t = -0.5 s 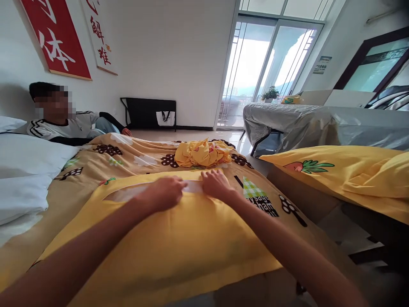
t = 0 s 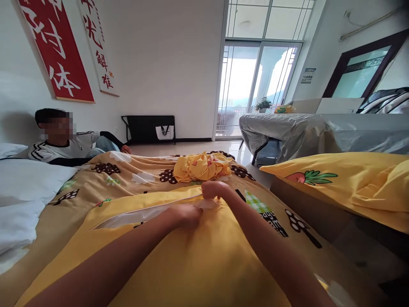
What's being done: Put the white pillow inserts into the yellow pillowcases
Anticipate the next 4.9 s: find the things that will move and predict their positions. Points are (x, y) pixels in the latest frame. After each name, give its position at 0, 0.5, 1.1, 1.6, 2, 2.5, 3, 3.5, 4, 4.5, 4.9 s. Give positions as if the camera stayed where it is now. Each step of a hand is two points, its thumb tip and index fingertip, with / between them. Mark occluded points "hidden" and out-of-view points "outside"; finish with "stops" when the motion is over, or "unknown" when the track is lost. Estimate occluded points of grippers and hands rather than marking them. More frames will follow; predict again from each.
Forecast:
yellow pillowcase: (173, 252) (172, 214) (170, 216) (172, 216) (175, 211) (176, 211) (177, 211) (176, 214) (177, 210) (176, 212) (175, 214)
white pillow insert: (134, 218) (151, 225) (151, 227) (150, 224) (151, 221) (151, 228) stops
left hand: (198, 224)/(205, 221) (213, 223)/(215, 222) (211, 218)/(209, 222) (212, 214)/(218, 208) (218, 214)/(225, 208) (210, 195)/(213, 197) (219, 199)/(222, 193) (219, 206)/(224, 207) (220, 211)/(223, 207) (219, 204)/(221, 203) (222, 210)/(225, 205)
right hand: (201, 198)/(205, 195) (222, 192)/(216, 192) (213, 194)/(209, 189) (220, 193)/(212, 188) (219, 192)/(212, 184) (225, 190)/(218, 186) (222, 190)/(214, 183) (226, 190)/(219, 185) (221, 188)/(212, 184) (223, 191)/(218, 188) (226, 191)/(218, 186)

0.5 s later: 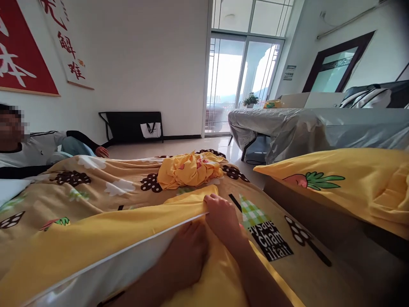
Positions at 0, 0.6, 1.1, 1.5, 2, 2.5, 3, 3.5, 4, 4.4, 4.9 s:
yellow pillowcase: (147, 247) (145, 251) (148, 247) (152, 241) (154, 241) (155, 241) (154, 243) (154, 242) (154, 243) stops
white pillow insert: (112, 273) (114, 274) (112, 269) (114, 264) (114, 274) stops
left hand: (204, 253)/(206, 249) (201, 246)/(199, 249) (203, 238)/(210, 226) (211, 237)/(219, 227) (200, 211)/(204, 211) (211, 215)/(214, 206) (212, 227)/(217, 227) (213, 231)/(217, 226) (211, 223)/(213, 219) (215, 230)/(218, 222) (213, 227)/(214, 218)
right hand: (214, 208)/(206, 206) (203, 210)/(197, 203) (212, 207)/(201, 199) (211, 207)/(201, 197) (218, 203)/(208, 197) (215, 204)/(205, 196) (219, 202)/(210, 196) (213, 202)/(202, 196) (216, 205)/(209, 200) (219, 204)/(209, 197) (215, 204)/(210, 204)

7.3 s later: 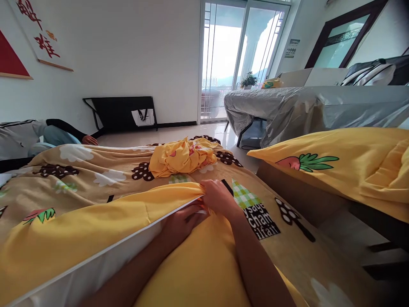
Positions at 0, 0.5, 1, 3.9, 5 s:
white pillow insert: (102, 268) (98, 270) (93, 273) hidden (82, 282)
left hand: (200, 212)/(207, 211) (196, 206)/(200, 200) (196, 205)/(198, 200) unknown
right hand: (207, 196)/(202, 197) (202, 195)/(200, 195) (200, 195)/(200, 198) (191, 197)/(191, 197) (195, 199)/(205, 202)

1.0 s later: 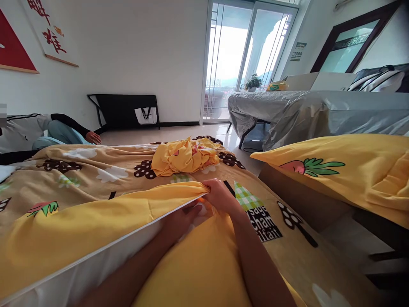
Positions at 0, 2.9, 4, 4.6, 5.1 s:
yellow pillowcase: (144, 239) (144, 237) (143, 240) (153, 238) (124, 302)
white pillow insert: (96, 268) hidden (85, 276) (93, 263) outside
right hand: (203, 195)/(204, 198) (195, 197)/(194, 196) (198, 198)/(208, 202) (219, 167)/(211, 180) (236, 147)/(235, 141)

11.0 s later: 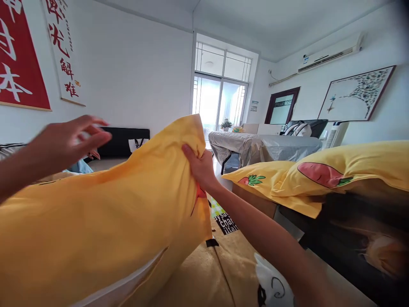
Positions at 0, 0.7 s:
yellow pillowcase: (112, 226) (133, 220)
white pillow insert: (118, 290) (131, 273)
right hand: (186, 145)/(183, 149) (184, 213)/(186, 210)

